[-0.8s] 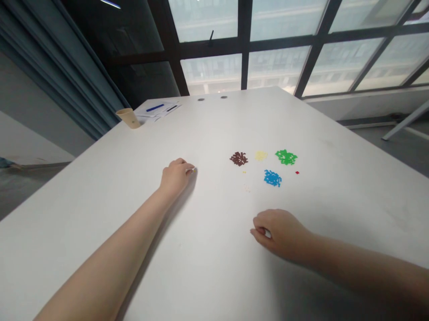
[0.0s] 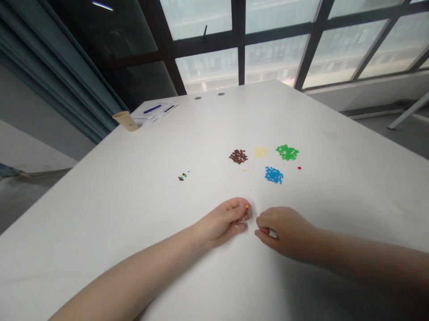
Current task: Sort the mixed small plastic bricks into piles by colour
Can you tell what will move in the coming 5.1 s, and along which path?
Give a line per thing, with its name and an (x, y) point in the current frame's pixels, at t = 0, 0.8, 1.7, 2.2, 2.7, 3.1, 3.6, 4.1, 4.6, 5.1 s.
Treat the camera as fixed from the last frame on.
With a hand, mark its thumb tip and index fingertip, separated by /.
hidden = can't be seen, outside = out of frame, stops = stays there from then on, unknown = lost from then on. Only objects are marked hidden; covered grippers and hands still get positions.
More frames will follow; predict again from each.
small bright yellow brick: (247, 207) (242, 202) (255, 220) (256, 218) (248, 172) stops
small pale yellow brick: hidden hidden hidden hidden hidden hidden hidden hidden (235, 191) (244, 202)
left hand: (247, 204)/(246, 210) (242, 200)/(244, 210) (255, 219)/(255, 225) (255, 213)/(256, 226) (262, 251)/(263, 252) (262, 251)/(263, 254) (187, 172)/(193, 172) (189, 171)/(193, 173) (236, 190)/(236, 189) (247, 203)/(247, 202)
right hand: (260, 232)/(270, 237) (261, 231)/(270, 237) (261, 225)/(257, 221) (262, 216)/(259, 218) (253, 172)/(251, 174) (254, 168)/(251, 170) (261, 230)/(261, 235) (262, 229)/(263, 234) (262, 229)/(261, 233) (259, 228)/(258, 231)

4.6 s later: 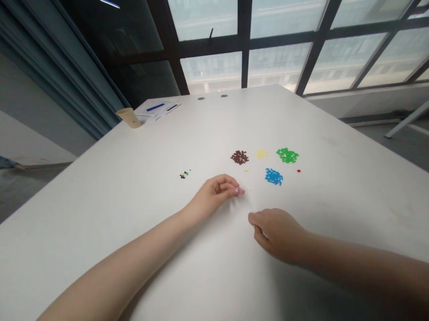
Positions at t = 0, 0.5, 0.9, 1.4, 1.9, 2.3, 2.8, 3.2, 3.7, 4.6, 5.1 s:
small pale yellow brick: (237, 190) (246, 200) (247, 202) (252, 211) (251, 213) (253, 208) (254, 202) (268, 158) (264, 156) hidden hidden
left hand: (238, 189)/(237, 188) (248, 201)/(248, 201) (249, 202)/(250, 203) (252, 213)/(253, 211) (253, 213)/(256, 213) (254, 214)/(257, 209) (251, 208)/(258, 199) (258, 234)/(263, 230) (258, 246)/(266, 242) (191, 169)/(190, 172) (224, 183)/(228, 183)
right hand: (261, 228)/(260, 232) (258, 227)/(256, 230) (259, 215)/(260, 219) (257, 214)/(255, 211) (257, 216)/(251, 213) (258, 209)/(251, 208) (261, 203)/(251, 201) (273, 160)/(269, 158) (269, 156)/(266, 156) (259, 217)/(265, 223) (258, 217)/(266, 221)

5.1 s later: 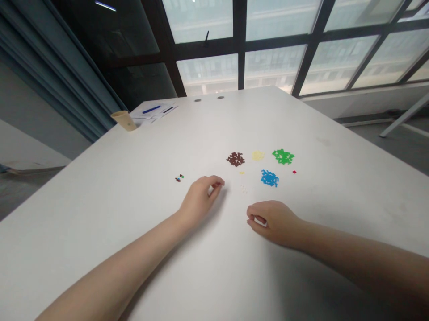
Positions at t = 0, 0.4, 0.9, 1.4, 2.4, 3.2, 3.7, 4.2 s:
small blue brick: hidden (242, 211) (242, 210) (243, 208) (245, 210) (247, 215) (250, 208) (280, 180)
left hand: (219, 187)/(223, 186) (241, 213)/(245, 211) (241, 210)/(246, 209) (240, 208)/(246, 209) (242, 209)/(247, 211) (248, 215)/(249, 213) (249, 216)/(247, 210) (253, 226)/(254, 228)
right hand: (254, 220)/(262, 224) (254, 220)/(261, 225) (253, 219)/(261, 224) (253, 220)/(261, 225) (252, 212)/(248, 211) (254, 216)/(248, 212) (256, 207)/(252, 208) (283, 180)/(283, 183)

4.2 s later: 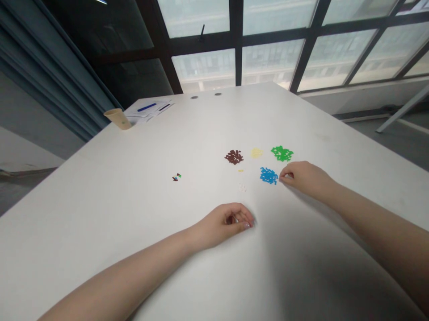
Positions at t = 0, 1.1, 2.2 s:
left hand: (253, 226)/(254, 227) (174, 176)/(180, 174) (204, 179)/(209, 177)
right hand: (283, 177)/(282, 181) (258, 231)/(266, 236) (257, 230)/(266, 236)

